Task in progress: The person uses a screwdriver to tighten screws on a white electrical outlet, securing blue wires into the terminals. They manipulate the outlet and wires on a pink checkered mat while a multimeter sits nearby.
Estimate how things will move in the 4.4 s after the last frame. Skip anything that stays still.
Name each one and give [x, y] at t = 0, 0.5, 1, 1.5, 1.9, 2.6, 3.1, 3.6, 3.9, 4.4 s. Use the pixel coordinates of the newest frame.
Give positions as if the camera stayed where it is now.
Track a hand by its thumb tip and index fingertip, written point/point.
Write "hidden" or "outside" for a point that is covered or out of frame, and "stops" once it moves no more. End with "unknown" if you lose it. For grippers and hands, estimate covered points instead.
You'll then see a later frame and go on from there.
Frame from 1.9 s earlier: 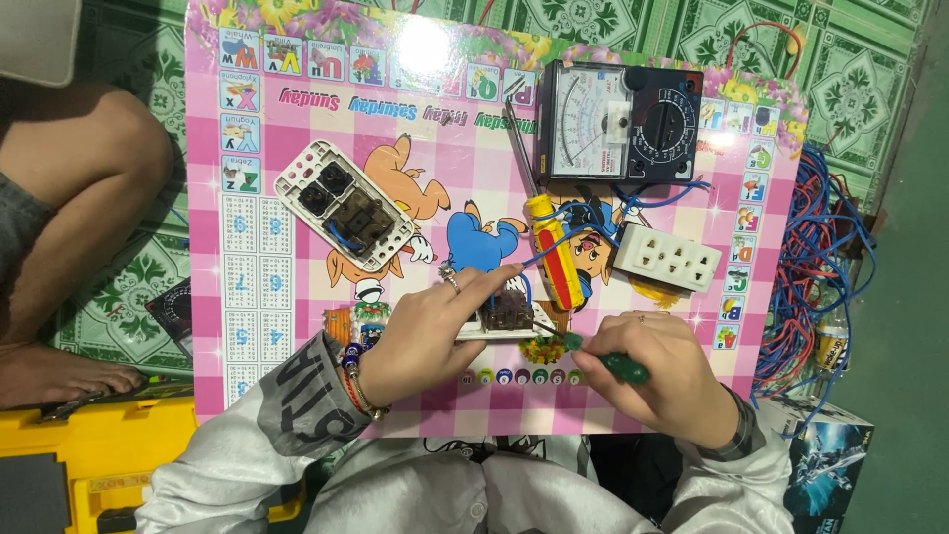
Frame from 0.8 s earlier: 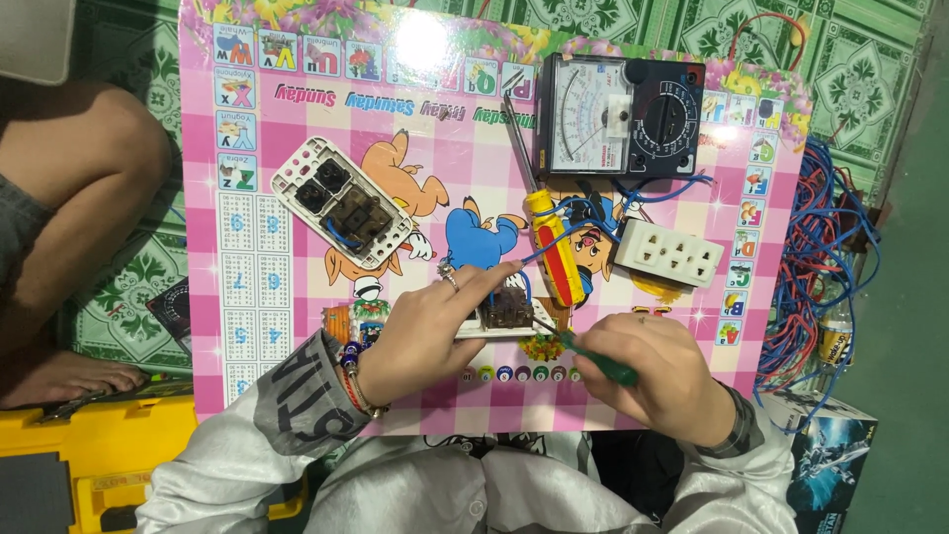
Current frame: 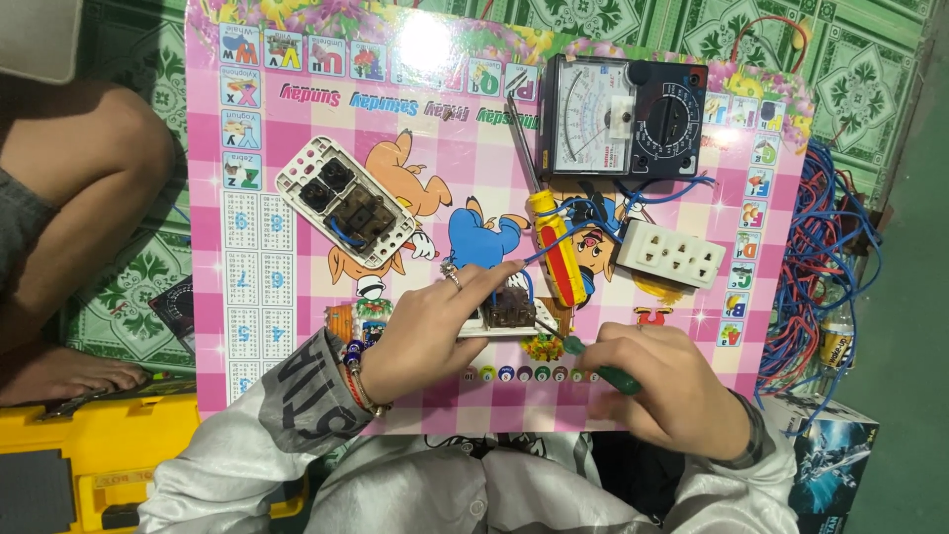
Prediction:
right hand: [588, 391]/[584, 369] [582, 377]/[594, 346] [577, 365]/[591, 352] [575, 374]/[625, 388] [559, 381]/[595, 383] [616, 375]/[625, 361] [587, 366]/[602, 358] [571, 369]/[600, 357] [570, 363]/[603, 354] [585, 390]/[589, 363]

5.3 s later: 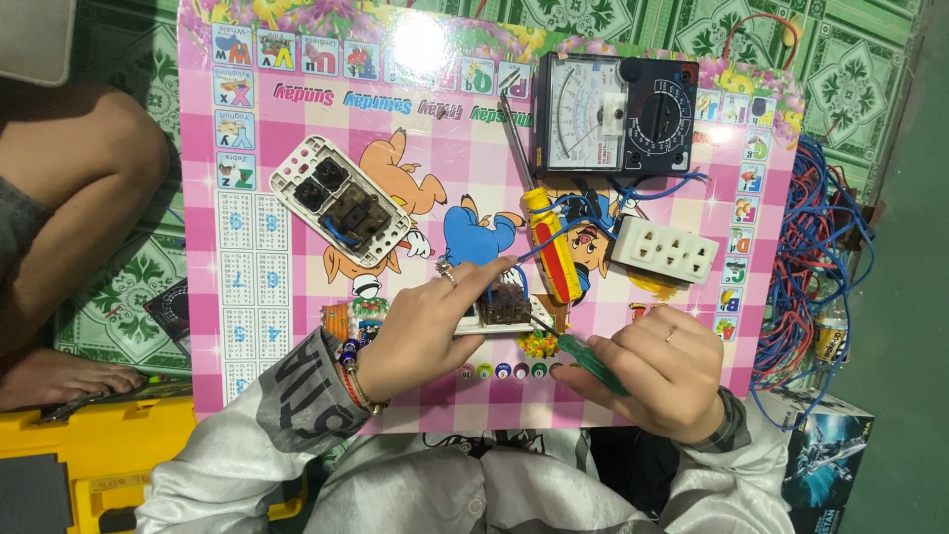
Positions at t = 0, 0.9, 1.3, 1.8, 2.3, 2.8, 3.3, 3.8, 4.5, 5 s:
right hand: [554, 372]/[595, 345] [573, 375]/[603, 353] [569, 370]/[590, 344] [570, 363]/[596, 341] [587, 372]/[598, 340] [572, 385]/[575, 361] [570, 366]/[606, 352] [572, 370]/[599, 344] [579, 353]/[599, 352] [581, 353]/[596, 352]

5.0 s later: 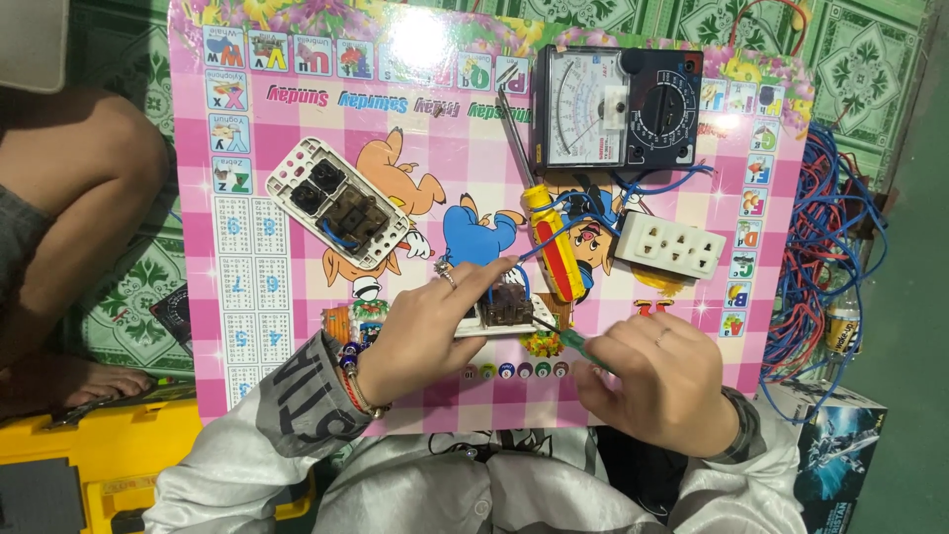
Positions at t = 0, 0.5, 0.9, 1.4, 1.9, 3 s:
green-handled screwdriver: [581, 347] [581, 353] [580, 361] [588, 358] [586, 350] [607, 325]
left hand: [474, 333]/[509, 260] [475, 328]/[513, 258] [488, 329]/[510, 258] [485, 329]/[512, 257] [482, 329]/[513, 258] [498, 316]/[527, 246]
right hand: [583, 355]/[598, 353] [571, 365]/[596, 351] [570, 376]/[597, 364] [567, 370]/[597, 353] [576, 361]/[600, 349] [588, 325]/[618, 317]

